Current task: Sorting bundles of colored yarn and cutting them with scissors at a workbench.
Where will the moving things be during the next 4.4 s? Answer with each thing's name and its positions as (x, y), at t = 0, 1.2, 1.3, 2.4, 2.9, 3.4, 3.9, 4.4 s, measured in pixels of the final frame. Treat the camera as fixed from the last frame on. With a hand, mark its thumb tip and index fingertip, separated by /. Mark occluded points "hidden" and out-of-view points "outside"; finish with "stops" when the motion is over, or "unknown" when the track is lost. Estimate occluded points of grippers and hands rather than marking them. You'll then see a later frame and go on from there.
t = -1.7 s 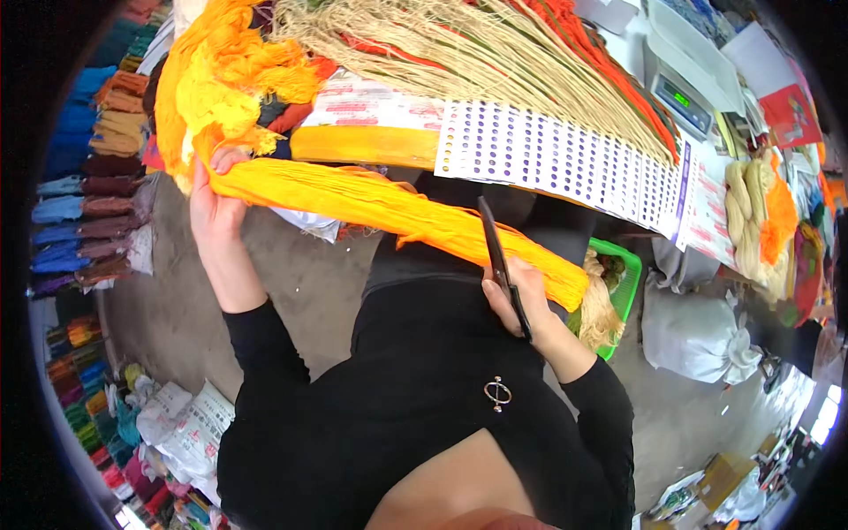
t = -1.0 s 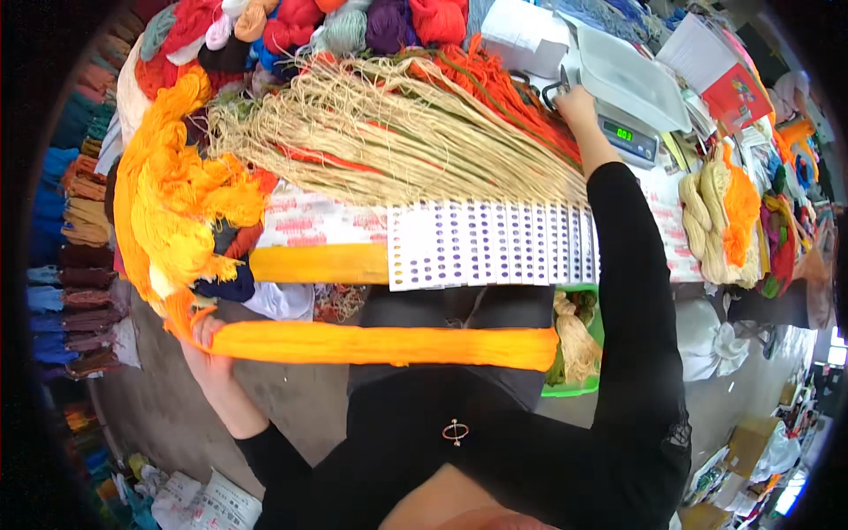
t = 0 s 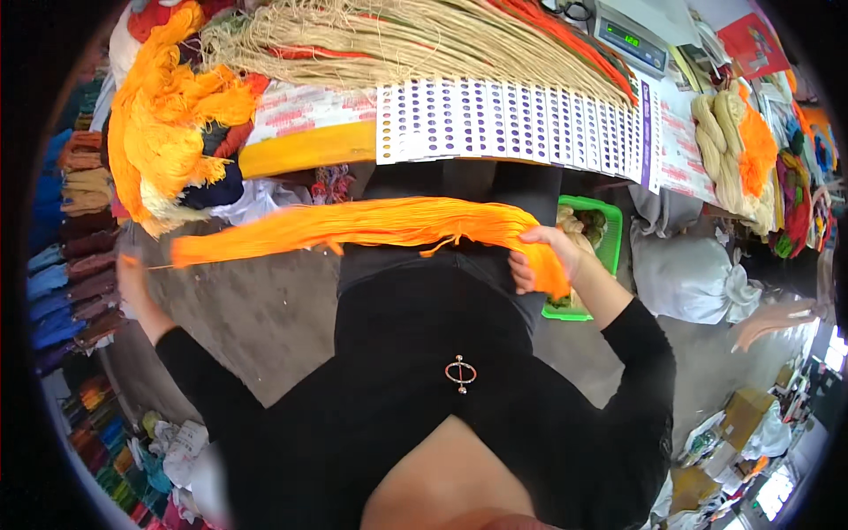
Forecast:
thick orange yarn bundle: (384, 223) (500, 270) (500, 271) (508, 303) (621, 297) (685, 348) (633, 340) (598, 317)
thin orange yarn bundle: hidden hidden hidden (536, 267) (337, 158) (191, 180) (473, 229) (506, 230)
left hand: (139, 253)/(131, 253) (588, 246)/(554, 259) (581, 260)/(553, 261) (531, 278)/(512, 280) (227, 101)/(234, 98) (66, 230)/(71, 220) (575, 317)/(606, 273) (576, 296)/(593, 277)
right hand: (524, 237)/(524, 264) (556, 263)/(557, 242) (553, 265)/(553, 246) (568, 308)/(547, 321) (737, 398)/(726, 407) (757, 380)/(752, 382) (604, 299)/(622, 237) (573, 320)/(623, 274)

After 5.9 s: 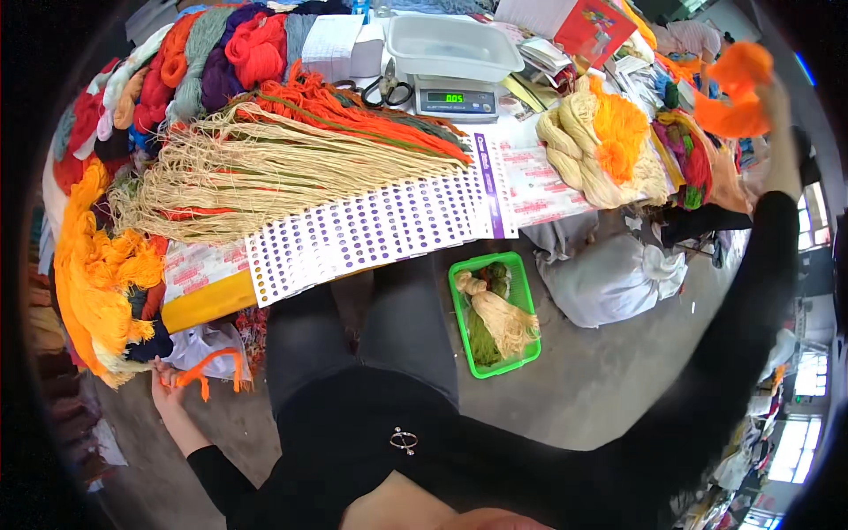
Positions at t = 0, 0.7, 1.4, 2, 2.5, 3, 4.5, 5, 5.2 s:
thick orange yarn bundle: (735, 93) (613, 129) (590, 149) stops
thin orange yarn bundle: (205, 367) (217, 351) (218, 346) (235, 323) (234, 325) (181, 358) (239, 278) (237, 293) (202, 307)
left hand: (153, 361)/(156, 352) (166, 351)/(170, 341) (199, 325)/(215, 313) (222, 301)/(251, 284) (210, 302)/(233, 288) (114, 379)/(115, 354) (240, 209)/(261, 208) (226, 229)/(242, 236) (162, 235)/(178, 253)
right hand: (729, 103)/(730, 104) (589, 172)/(600, 154) (453, 218)/(452, 194) (259, 310)/(262, 316) (256, 315)/(259, 323) (617, 72)/(618, 74) (294, 229)/(301, 228) stops

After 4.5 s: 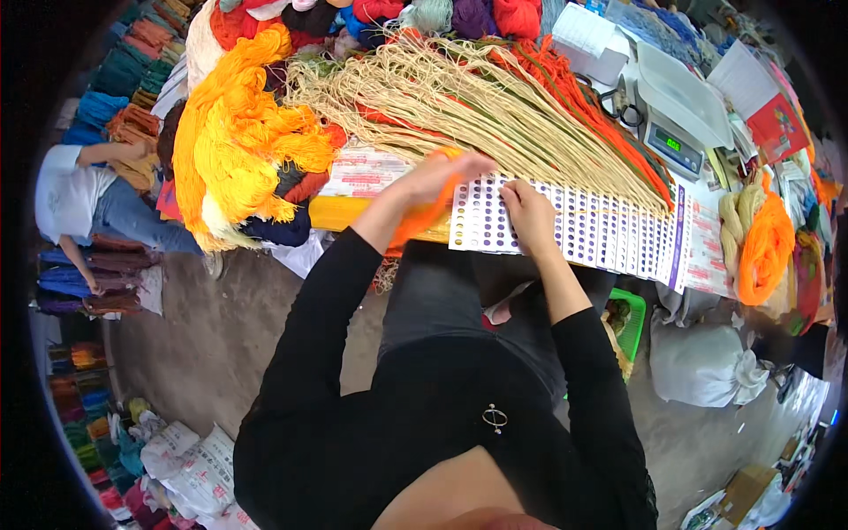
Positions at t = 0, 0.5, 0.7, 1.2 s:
thin orange yarn bundle: (427, 209) (410, 222) (354, 217) (392, 223)
left hand: (462, 144)/(479, 154) (430, 156)/(440, 170) (342, 128)/(348, 154) (393, 159)/(418, 170)

